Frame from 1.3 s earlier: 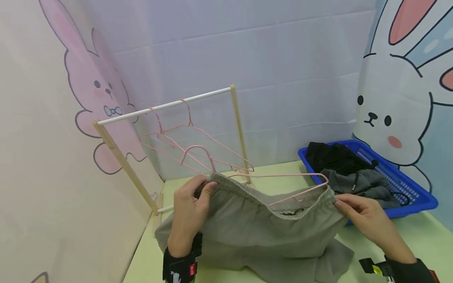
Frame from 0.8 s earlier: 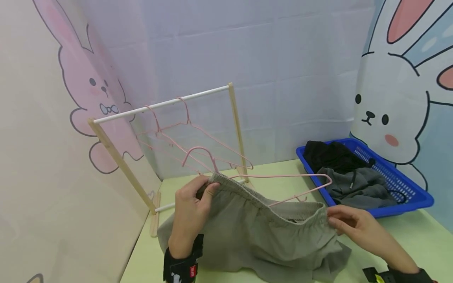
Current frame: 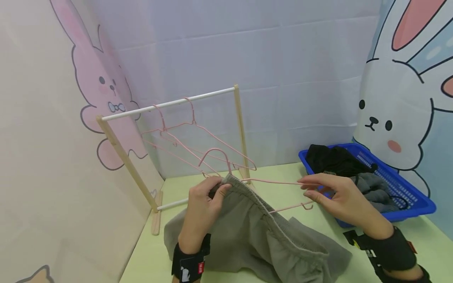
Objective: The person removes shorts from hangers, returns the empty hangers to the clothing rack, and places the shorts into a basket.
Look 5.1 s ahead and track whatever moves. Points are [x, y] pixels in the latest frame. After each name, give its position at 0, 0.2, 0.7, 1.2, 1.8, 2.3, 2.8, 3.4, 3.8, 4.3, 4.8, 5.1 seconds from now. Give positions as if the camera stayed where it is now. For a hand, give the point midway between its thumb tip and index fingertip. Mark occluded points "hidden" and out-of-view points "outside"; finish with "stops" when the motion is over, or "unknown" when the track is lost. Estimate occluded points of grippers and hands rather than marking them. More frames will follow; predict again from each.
grey-green shorts: [255, 240] [255, 239] [255, 239] [255, 241] [256, 241] [256, 239] [256, 241] [255, 243] [250, 242] [244, 240] [244, 242] [245, 244]
pink wire hanger: [239, 193] [240, 193] [245, 194] [269, 185] [317, 180] [328, 158] [340, 134] [267, 125] [236, 123] [221, 132] [221, 136] [220, 136]
left hand: [229, 188] [230, 189] [228, 190] [224, 189] [223, 191] [222, 192] [228, 197] [233, 208] [232, 210] [228, 212] stops
right hand: [303, 189] [301, 189] [309, 186] [342, 180] [396, 178] unknown

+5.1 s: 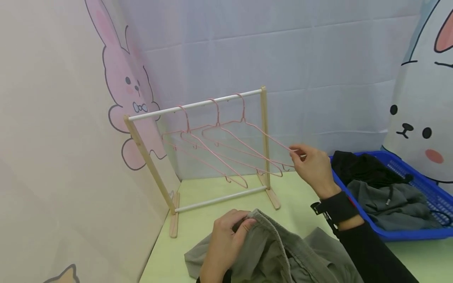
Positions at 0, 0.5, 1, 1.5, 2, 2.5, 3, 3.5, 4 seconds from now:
grey-green shorts: [276, 255] [284, 258] [281, 264] [280, 268] [285, 266] [293, 256] [297, 249] [300, 246] [318, 228]
left hand: [256, 221] [248, 219] [226, 230] [214, 254] [231, 253] [263, 236] [293, 243] [297, 244] [310, 222]
right hand: [290, 149] [330, 169] [340, 220] [331, 258] [316, 270] [301, 262] [299, 248] [301, 238] [315, 221]

